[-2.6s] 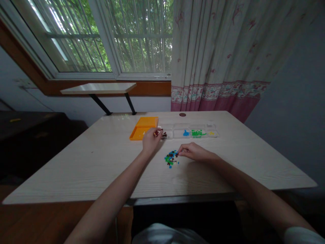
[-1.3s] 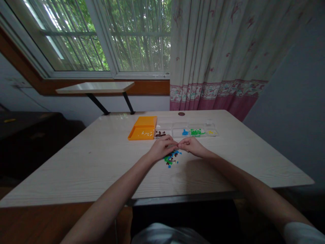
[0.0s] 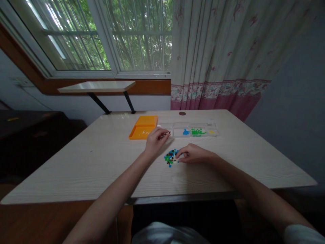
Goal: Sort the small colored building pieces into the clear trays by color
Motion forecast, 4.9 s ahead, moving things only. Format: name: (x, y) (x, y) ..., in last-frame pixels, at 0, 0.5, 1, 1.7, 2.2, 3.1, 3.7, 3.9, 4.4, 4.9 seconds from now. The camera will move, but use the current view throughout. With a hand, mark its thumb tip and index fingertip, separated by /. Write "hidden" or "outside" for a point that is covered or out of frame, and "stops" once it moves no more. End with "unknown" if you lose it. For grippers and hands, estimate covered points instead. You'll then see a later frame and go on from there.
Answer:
small white building piece: hidden (177, 160) (179, 147) (178, 144) (170, 132) (150, 128) hidden hidden hidden hidden
small blue building piece: (178, 162) (178, 162) (178, 162) (178, 162) (178, 162) (180, 164) (181, 144) (190, 135) (190, 134) (188, 132)
left hand: (169, 135)/(169, 133) (164, 132)/(163, 131) (170, 140)/(171, 141) (179, 148)/(178, 146) (170, 135)/(170, 133) (151, 129)/(150, 128) (148, 131)/(147, 130) (159, 135)/(160, 135) (169, 148)/(171, 149) (171, 151)/(173, 151)
right hand: (180, 161)/(176, 159) (179, 161)/(177, 161) (180, 150)/(179, 148) (180, 147)/(179, 145) (179, 171)/(180, 165) (180, 166)/(179, 164) (183, 145)/(181, 145) (190, 136)/(188, 134) (190, 135)/(190, 133) (189, 133)/(188, 132)

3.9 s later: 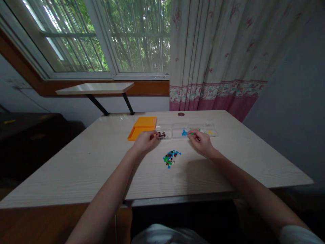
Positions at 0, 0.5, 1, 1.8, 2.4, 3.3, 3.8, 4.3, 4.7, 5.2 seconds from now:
small brown building piece: hidden hidden (171, 151) (175, 146) (175, 144) (161, 128) hidden hidden hidden hidden
small white building piece: hidden hidden hidden hidden hidden hidden (175, 158) (174, 158) (178, 145) (177, 145)
left hand: (158, 136)/(159, 136) (168, 149)/(170, 150) (170, 152)/(172, 152) (175, 146)/(175, 149) (174, 146)/(175, 145) (161, 130)/(161, 129) (158, 132)/(157, 132) (166, 139)/(167, 139) (172, 145)/(173, 143) (175, 147)/(175, 146)
right hand: (188, 136)/(187, 135) (189, 135)/(188, 134) (188, 134)/(186, 133) (178, 149)/(177, 146) (178, 147)/(177, 144) (178, 157)/(174, 158) (179, 160)/(175, 158) (179, 159)/(175, 159) (177, 147)/(178, 146) (177, 147)/(178, 146)

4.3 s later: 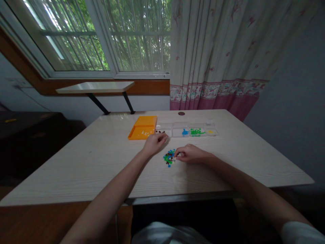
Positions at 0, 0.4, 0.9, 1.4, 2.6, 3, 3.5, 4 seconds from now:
small white building piece: (174, 157) (178, 144) (177, 144) (169, 134) hidden hidden hidden hidden
small blue building piece: (180, 153) (180, 153) (180, 153) (180, 153) (179, 149) (177, 147) (177, 147) (184, 136)
left hand: (166, 138)/(167, 138) (172, 144)/(173, 142) (175, 146)/(176, 145) (169, 137)/(169, 135) (154, 132)/(154, 132) (177, 149)/(175, 148) (176, 147)/(176, 146) (176, 153)/(178, 153)
right hand: (179, 158)/(175, 158) (178, 146)/(178, 145) (177, 146)/(178, 145) (181, 154)/(182, 152) (181, 150)/(179, 149) (180, 149)/(178, 147) (179, 147)/(178, 145) (186, 136)/(185, 135)

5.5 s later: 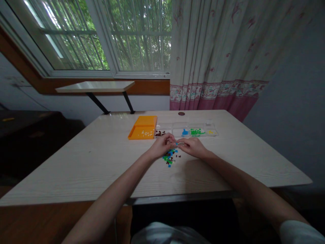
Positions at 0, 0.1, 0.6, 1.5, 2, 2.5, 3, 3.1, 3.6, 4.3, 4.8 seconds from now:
small blue building piece: (176, 144) (177, 144) (186, 136) (186, 132) hidden hidden hidden hidden hidden hidden hidden
small blue building piece: hidden hidden hidden hidden (175, 144) (179, 140) (186, 135) (186, 135) (187, 135) (186, 132) hidden
left hand: (177, 144)/(175, 142) (177, 145)/(175, 142) (172, 149)/(173, 151) (172, 148)/(172, 151) (175, 142)/(174, 145) (172, 145)/(175, 147) (168, 146)/(172, 146) (169, 146)/(171, 145) (169, 145)/(170, 145) (170, 142)/(170, 144) (174, 143)/(174, 146)
right hand: (180, 146)/(177, 143) (179, 146)/(178, 143) (187, 137)/(186, 134) (186, 134)/(187, 131) (178, 145)/(177, 143) (181, 141)/(180, 141) (187, 134)/(186, 134) (187, 134)/(186, 134) (188, 135)/(187, 134) (187, 134)/(186, 131) (178, 145)/(176, 143)

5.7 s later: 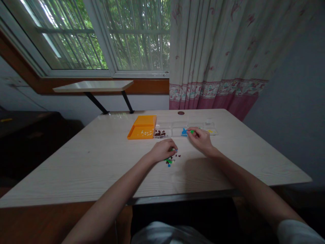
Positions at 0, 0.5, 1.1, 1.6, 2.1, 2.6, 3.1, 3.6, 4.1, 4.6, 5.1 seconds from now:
small blue building piece: (176, 150) (177, 148) (177, 140) (177, 142) (186, 135) (187, 134) (186, 130) hidden hidden hidden hidden
small blue building piece: hidden hidden hidden hidden hidden hidden hidden (176, 140) (184, 135) (186, 133) (186, 130)
left hand: (176, 152)/(177, 151) (177, 147)/(177, 148) (175, 140)/(175, 142) (176, 142)/(176, 143) (176, 153)/(178, 152) (176, 150)/(177, 151) (175, 145)/(177, 145) (174, 141)/(175, 141) (172, 147)/(173, 147) stops
right hand: (188, 132)/(187, 131) (189, 131)/(188, 130) (180, 142)/(179, 140) (179, 143)/(178, 143) (187, 134)/(186, 134) (187, 134)/(186, 133) (187, 129)/(187, 129) (178, 143)/(177, 141) (185, 136)/(184, 135) (187, 134)/(185, 133) (187, 131)/(186, 130)

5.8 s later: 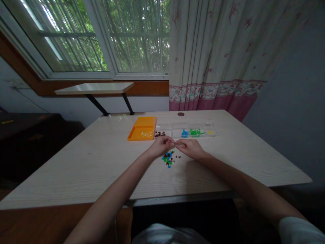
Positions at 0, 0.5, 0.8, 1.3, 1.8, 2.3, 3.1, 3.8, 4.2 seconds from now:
small green building piece: (175, 143) (176, 143) (179, 139) (185, 136) (197, 128) hidden hidden hidden hidden
left hand: (175, 145)/(174, 145) (177, 145)/(175, 144) (175, 147)/(175, 148) (172, 151)/(175, 153) (174, 144)/(175, 145) (176, 143)/(177, 144) (173, 142)/(174, 142) (164, 144)/(167, 145) (169, 143)/(171, 144)
right hand: (178, 146)/(176, 144) (178, 145)/(177, 144) (182, 141)/(180, 140) (186, 136)/(185, 135) (198, 129)/(197, 129) (178, 144)/(177, 143) stops

